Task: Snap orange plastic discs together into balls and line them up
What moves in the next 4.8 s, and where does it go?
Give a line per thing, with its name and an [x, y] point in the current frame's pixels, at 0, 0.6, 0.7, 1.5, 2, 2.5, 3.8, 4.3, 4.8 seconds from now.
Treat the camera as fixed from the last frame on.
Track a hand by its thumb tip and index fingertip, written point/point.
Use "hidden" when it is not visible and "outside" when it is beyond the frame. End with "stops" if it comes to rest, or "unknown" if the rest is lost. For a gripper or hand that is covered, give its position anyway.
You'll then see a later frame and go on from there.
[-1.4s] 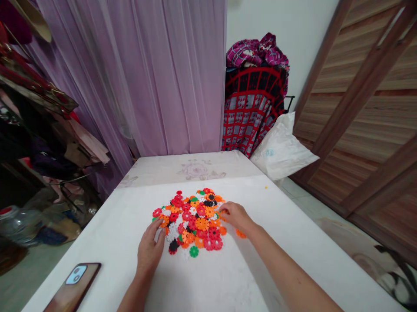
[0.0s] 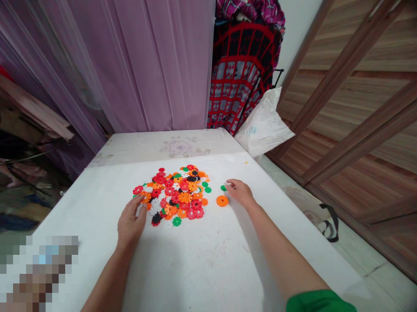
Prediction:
green plastic disc: [223, 188] [217, 188] [217, 188] [212, 189] [216, 188] [217, 188] [214, 188] [209, 192] [211, 192]
green plastic disc: [208, 190] [208, 190] [208, 190] [208, 190] [213, 182] [216, 187] hidden hidden hidden
right hand: [226, 187]/[224, 184] [219, 187]/[217, 188] [219, 187]/[217, 188] [208, 191]/[209, 189] [215, 183]/[214, 185] [219, 186]/[218, 188] [215, 191]/[214, 188] [212, 196]/[210, 192] [218, 206]/[217, 192]

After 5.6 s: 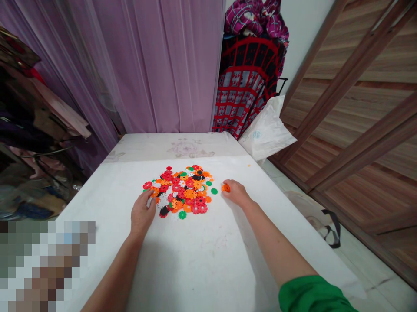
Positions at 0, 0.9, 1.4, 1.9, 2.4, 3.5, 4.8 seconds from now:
green plastic disc: [214, 192] [214, 194] [217, 204] stops
green plastic disc: [182, 215] [182, 215] [182, 215] [182, 217] [191, 223] [205, 215] [217, 200]
right hand: [225, 192]/[222, 185] [214, 195]/[211, 197] [217, 204]/[215, 204] [182, 221]/[179, 214] [192, 225]/[189, 224] [205, 219]/[204, 214] [216, 203]/[217, 200]

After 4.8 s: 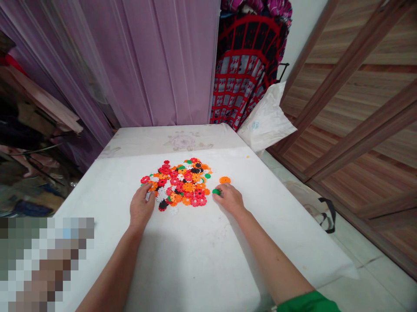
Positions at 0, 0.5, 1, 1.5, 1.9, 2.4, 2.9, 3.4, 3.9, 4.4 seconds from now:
green plastic disc: [208, 176] [208, 176] [208, 179] [209, 181] [210, 179] [216, 186] [215, 191] [215, 190] hidden hidden
right hand: [215, 194]/[216, 192] [215, 182]/[212, 181] [211, 179]/[211, 180] [207, 184]/[210, 183] [208, 182]/[208, 179] [216, 189]/[214, 187] [217, 196]/[212, 190] [215, 195]/[212, 190] [196, 182]/[195, 178] [200, 184]/[201, 181]

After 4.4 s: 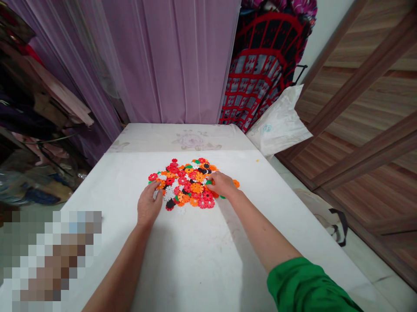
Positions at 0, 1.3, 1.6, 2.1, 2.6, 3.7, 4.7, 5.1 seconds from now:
green plastic disc: [223, 197] [225, 195] [228, 194] [231, 194] hidden [229, 196] stops
green plastic disc: [208, 183] [225, 194] [228, 193] hidden hidden [229, 195] stops
left hand: [160, 191]/[161, 183] [160, 190]/[161, 184] [160, 191]/[161, 183] [159, 191]/[160, 183] [155, 191]/[157, 183] [166, 194]/[167, 186] [165, 203]/[170, 199] [171, 205]/[172, 199]
right hand: [208, 186]/[209, 183] [224, 199]/[222, 193] [227, 198]/[225, 194] [227, 192]/[225, 187] [190, 166]/[189, 165] [200, 203]/[195, 199] [194, 190]/[194, 187] [196, 188]/[195, 185]

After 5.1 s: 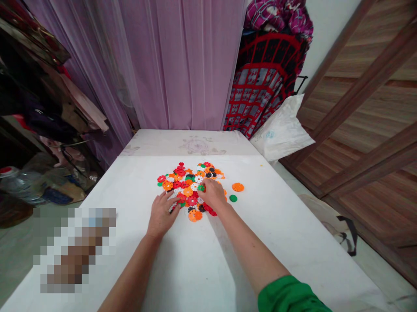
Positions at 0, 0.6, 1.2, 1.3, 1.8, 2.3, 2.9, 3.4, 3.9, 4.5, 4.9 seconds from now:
green plastic disc: [233, 198] [233, 198] [233, 198] [234, 199] [242, 198] stops
green plastic disc: [201, 187] [236, 196] [234, 198] [234, 198] [242, 197] hidden hidden hidden hidden hidden [242, 198]
right hand: [202, 190]/[201, 187] [236, 199]/[236, 194] [234, 202]/[234, 195] [233, 202]/[233, 196] [242, 201]/[242, 198] [234, 188]/[241, 183] [233, 188]/[235, 184] [234, 188]/[235, 184] [234, 186]/[237, 185] [239, 185]/[240, 183] [239, 202]/[242, 197]

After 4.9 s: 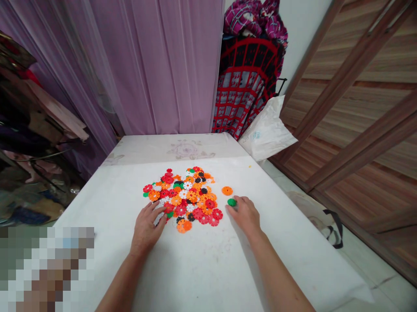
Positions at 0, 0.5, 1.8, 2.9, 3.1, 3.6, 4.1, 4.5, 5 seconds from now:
green plastic disc: [232, 203] [224, 202] stops
green plastic disc: [232, 202] [224, 201] [222, 203] hidden hidden hidden hidden hidden hidden
green plastic disc: hidden hidden hidden [220, 194] [226, 199] [222, 201] stops
left hand: [164, 215]/[165, 208] [164, 214]/[165, 208] [174, 216]/[175, 211] [176, 205]/[176, 195] [156, 205]/[155, 194] [155, 204]/[153, 195] stops
right hand: [230, 206]/[232, 201] [223, 205]/[224, 202] [229, 207]/[225, 205] [224, 195]/[220, 198] [231, 196]/[230, 202] [226, 199]/[224, 201] [222, 206]/[222, 197] [224, 208]/[222, 198] [226, 206]/[223, 202]

